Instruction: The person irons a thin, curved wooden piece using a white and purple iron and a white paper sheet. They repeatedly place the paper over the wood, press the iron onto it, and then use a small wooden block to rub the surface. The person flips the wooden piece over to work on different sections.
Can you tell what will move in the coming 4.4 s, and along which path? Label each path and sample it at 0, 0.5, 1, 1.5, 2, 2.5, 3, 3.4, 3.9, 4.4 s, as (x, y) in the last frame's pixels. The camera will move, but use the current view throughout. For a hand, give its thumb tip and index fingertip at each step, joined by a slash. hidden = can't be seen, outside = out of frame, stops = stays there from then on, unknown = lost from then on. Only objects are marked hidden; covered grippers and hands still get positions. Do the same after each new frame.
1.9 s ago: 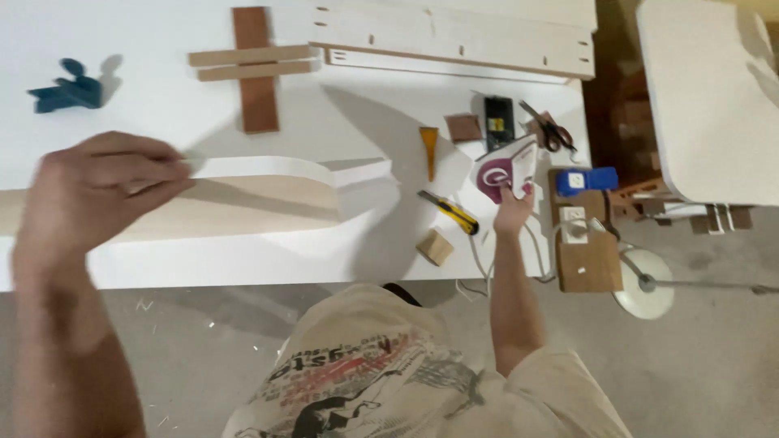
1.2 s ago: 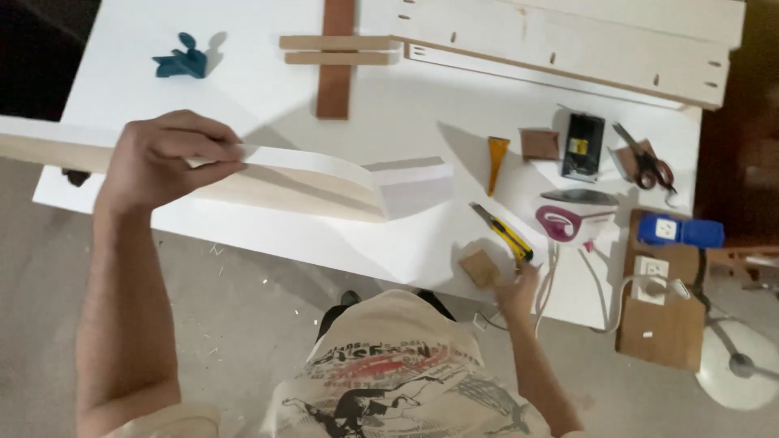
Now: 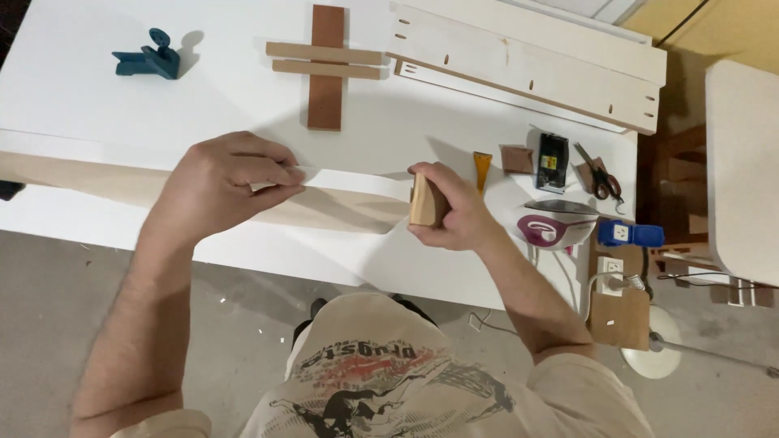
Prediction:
small wooden block: (426, 201) (395, 183) (400, 178) (426, 203) (423, 193) (405, 170) (403, 168) (430, 190) (424, 196) (402, 168)
curved wooden panel with white edge banding: (195, 191) (157, 185) (153, 183) (199, 183) (206, 187) (160, 182) (153, 184) (192, 182) (197, 181) (165, 172)
left hand: (299, 185)/(297, 184) (300, 179)/(298, 178) (302, 177)/(300, 178) (294, 179)/(293, 179) (293, 181)/(291, 180) (299, 178)/(298, 177) (300, 178)/(298, 178) (295, 171)/(294, 172) (295, 173)/(292, 175) (300, 160)/(300, 159)
right hand: (410, 227)/(416, 173) (382, 212)/(375, 150) (388, 212)/(387, 153) (406, 224)/(422, 170) (412, 219)/(412, 168) (392, 204)/(382, 143) (389, 205)/(381, 152) (412, 216)/(411, 165) (401, 217)/(415, 160) (388, 199)/(390, 137)

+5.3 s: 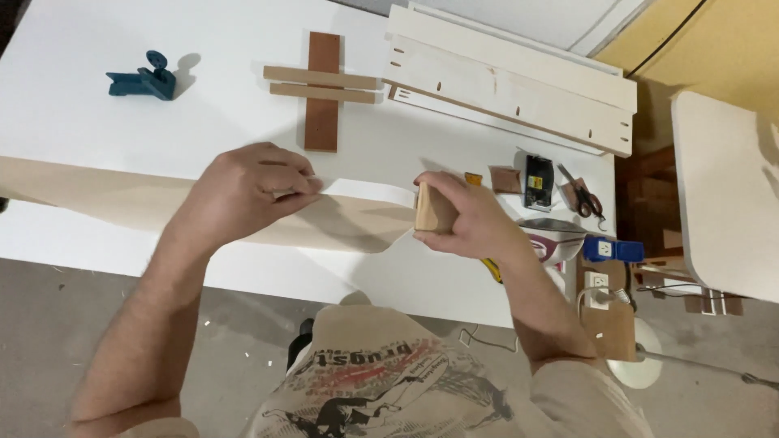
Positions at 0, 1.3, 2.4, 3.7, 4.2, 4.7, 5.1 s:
small wooden block: (433, 207) (391, 214) (447, 287) stops
white paper sheet: hidden hidden (397, 223) (266, 221) (260, 201) (235, 204) (308, 202)
curved wooden panel with white edge banding: (189, 203) (156, 233) (247, 235) (165, 239) (165, 239) (181, 234) (141, 221)
left hand: (311, 198)/(310, 197) (313, 220)/(312, 222) (308, 210)/(308, 205) (191, 203)/(190, 194) (170, 195)/(170, 185) (189, 195)/(183, 172) (295, 208)/(305, 195)
right hand: (418, 236)/(417, 180) (381, 244)/(388, 198) (405, 210)/(408, 202) (359, 224)/(354, 213) (342, 210)/(335, 206) (323, 209)/(321, 206) (350, 225)/(349, 208)

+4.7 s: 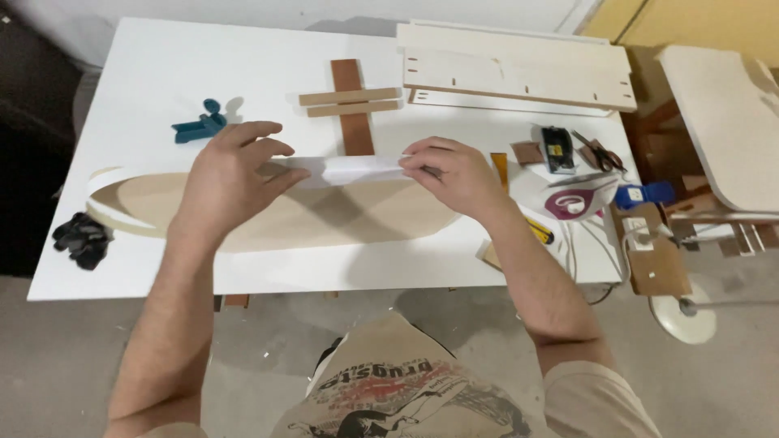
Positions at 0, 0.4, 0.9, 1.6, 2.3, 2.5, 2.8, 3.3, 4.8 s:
white and purple iron: (578, 198) (578, 198) (578, 198) (620, 142) (498, 125) (495, 124) (496, 134) (486, 134) (352, 139)
white paper sheet: (347, 170) (381, 166) (374, 171) (393, 156) (425, 148) (425, 149) (407, 154) (380, 171) (380, 171)
curved wooden panel with white edge banding: (298, 211) (271, 202) (323, 192) (296, 195) (268, 195) (265, 193) (271, 197) (266, 200) (252, 207)
left hand: (305, 174)/(299, 155) (383, 175)/(389, 164) (388, 170)/(391, 161) (390, 160)/(389, 152) (400, 150)/(394, 144) (397, 150)/(384, 154) (338, 158)/(344, 148) (291, 166)/(296, 157) (279, 167)/(279, 162)
right hand: (408, 170)/(406, 168) (434, 176)/(432, 162) (561, 231)/(595, 229) (637, 160)/(641, 158) (474, 88)/(533, 113) (470, 97)/(522, 104) (473, 103)/(518, 108) (457, 106)/(501, 97) (318, 114)/(373, 113)

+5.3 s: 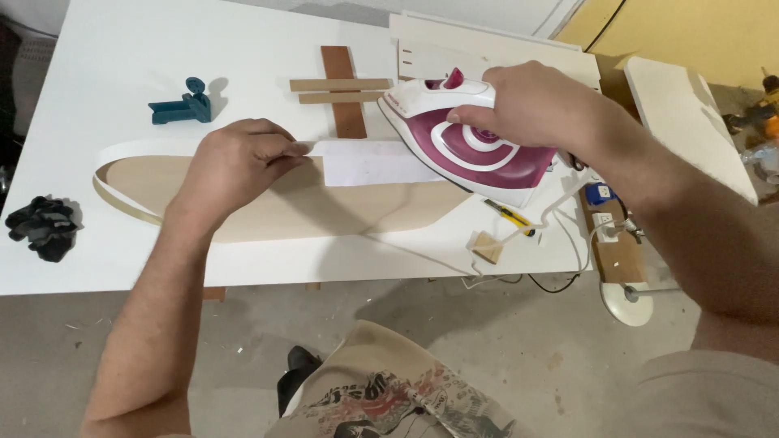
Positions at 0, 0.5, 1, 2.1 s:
white and purple iron: (470, 136) (533, 142) (471, 138) (418, 140)
curved wooden panel with white edge banding: (282, 197) (294, 195) (286, 195) (264, 198)
left hand: (301, 159)/(303, 152) (300, 159)/(303, 151) (304, 158)/(308, 151) (215, 159)/(214, 158)
right hand: (455, 113)/(499, 113) (518, 119)/(549, 117) (454, 115)/(498, 116) (399, 117)/(444, 101)

